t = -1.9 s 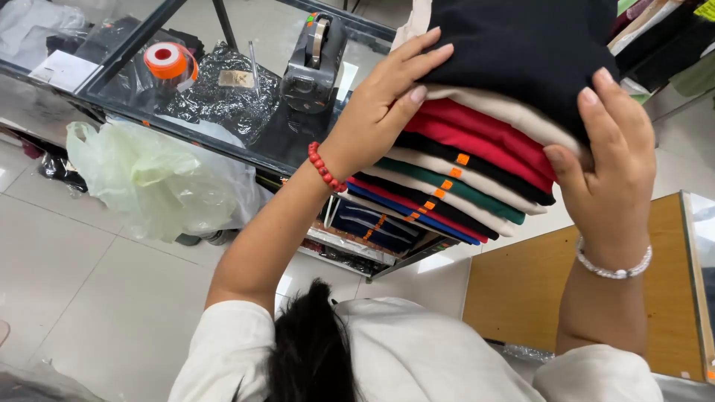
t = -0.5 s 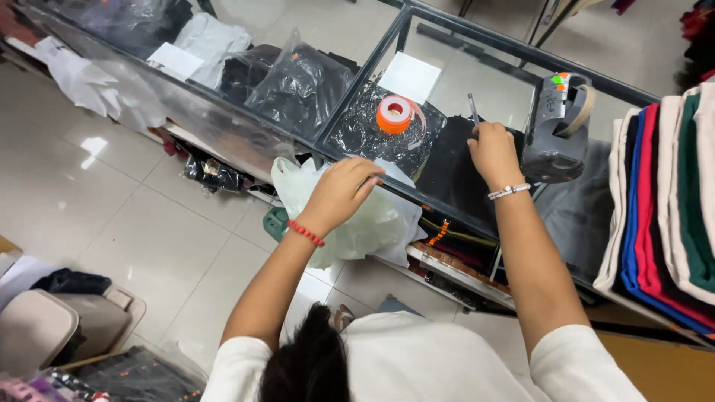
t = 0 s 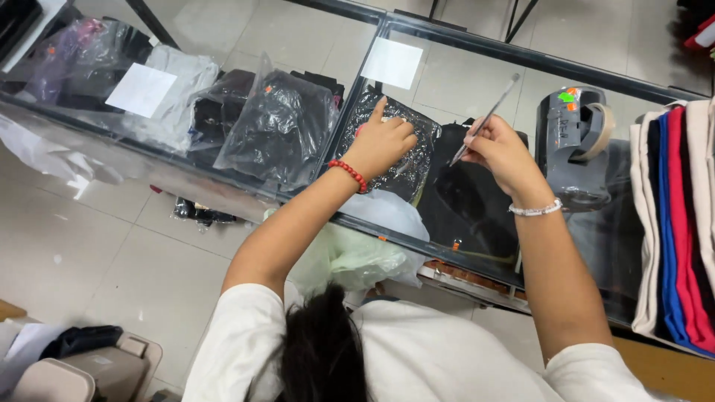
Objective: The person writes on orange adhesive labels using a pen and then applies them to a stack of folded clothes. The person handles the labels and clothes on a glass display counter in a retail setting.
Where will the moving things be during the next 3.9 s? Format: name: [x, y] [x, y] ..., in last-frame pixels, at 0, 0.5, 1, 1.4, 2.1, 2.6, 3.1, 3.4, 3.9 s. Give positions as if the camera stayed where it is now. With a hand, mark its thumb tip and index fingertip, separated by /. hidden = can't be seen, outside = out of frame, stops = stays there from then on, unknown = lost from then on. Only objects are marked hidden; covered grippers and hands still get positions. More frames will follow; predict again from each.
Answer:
clear ballpoint pen: [485, 121] [467, 109] [450, 93] [446, 80] [382, 68] [402, 79] [409, 81] [404, 84] [392, 86]
roll of orange adhesive labels: [363, 131] [366, 109] [364, 108] [364, 113] [366, 119] [364, 115] [371, 122] stops
left hand: [401, 139]/[406, 141] [409, 130]/[402, 134] [377, 153]/[390, 135] [373, 172]/[393, 156] [378, 175]/[386, 148] [376, 184]/[394, 148] [374, 201]/[396, 161] [373, 204]/[392, 159] [372, 207]/[391, 160]
right hand: [467, 139]/[468, 133] [461, 136]/[456, 144] [461, 124]/[454, 132] [465, 108]/[454, 124] [409, 147]/[414, 172] [433, 144]/[424, 167] [413, 155]/[426, 148] [411, 151]/[421, 150] [401, 159]/[411, 158]

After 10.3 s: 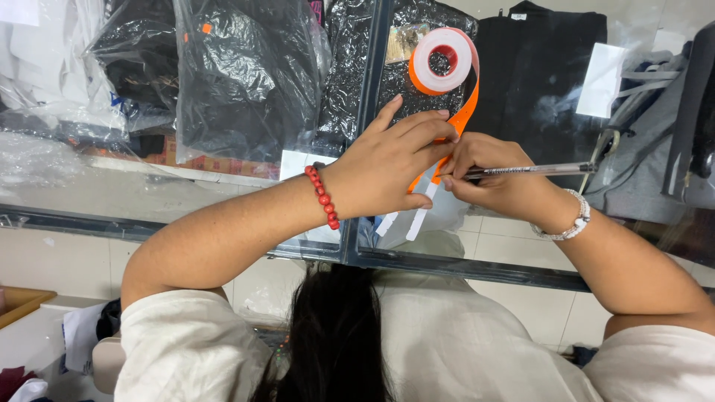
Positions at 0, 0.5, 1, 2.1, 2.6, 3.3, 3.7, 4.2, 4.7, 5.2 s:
clear ballpoint pen: [516, 171] [518, 169] [518, 173] [519, 167] [526, 158] [520, 162] [522, 161] [534, 151] [569, 153] [668, 165]
right hand: [442, 182]/[455, 179] [443, 181]/[457, 181] [443, 181]/[456, 178] [443, 182]/[456, 179] [447, 175]/[461, 171] [444, 176]/[457, 173] [446, 174]/[459, 171] [448, 170]/[465, 167] [527, 183]/[538, 187] [600, 204]/[612, 217]

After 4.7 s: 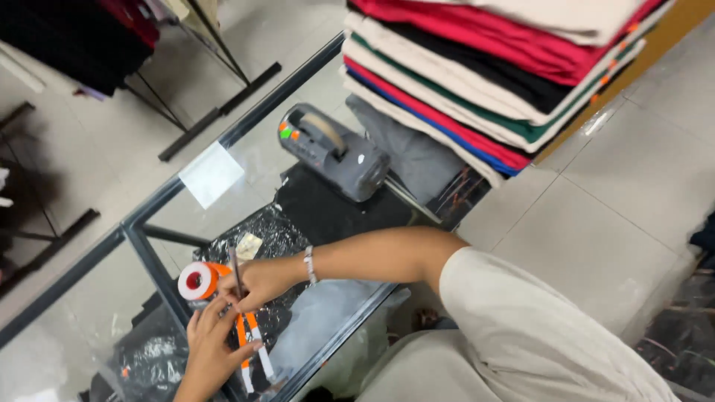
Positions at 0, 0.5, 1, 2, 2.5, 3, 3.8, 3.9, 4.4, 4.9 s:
clear ballpoint pen: [237, 279] [268, 243] [267, 254] [266, 274] stops
roll of orange adhesive labels: [198, 281] [205, 278] [222, 280] [203, 288] stops
left hand: [261, 342]/[244, 303] [259, 328]/[238, 291] [282, 339]/[261, 294] [274, 342]/[247, 305] stops
right hand: [236, 308]/[241, 305] [269, 282]/[282, 279] [267, 296]/[265, 296] [261, 315]/[260, 307] stops

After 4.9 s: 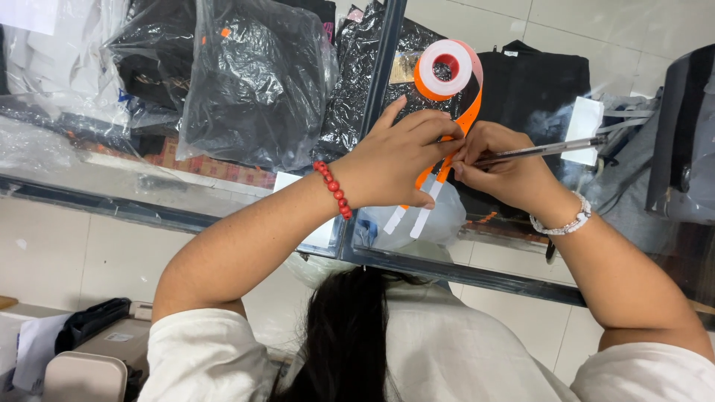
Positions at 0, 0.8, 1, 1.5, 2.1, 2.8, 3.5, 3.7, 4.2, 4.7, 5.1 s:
clear ballpoint pen: [527, 153] [529, 151] [531, 148] [526, 153] [549, 137] [537, 146] [529, 149] stops
right hand: [453, 168]/[467, 164] [455, 166]/[468, 164] [454, 166]/[469, 164] [453, 163]/[467, 163] [465, 154]/[485, 153] [460, 161]/[473, 158] [456, 167]/[468, 162] stops

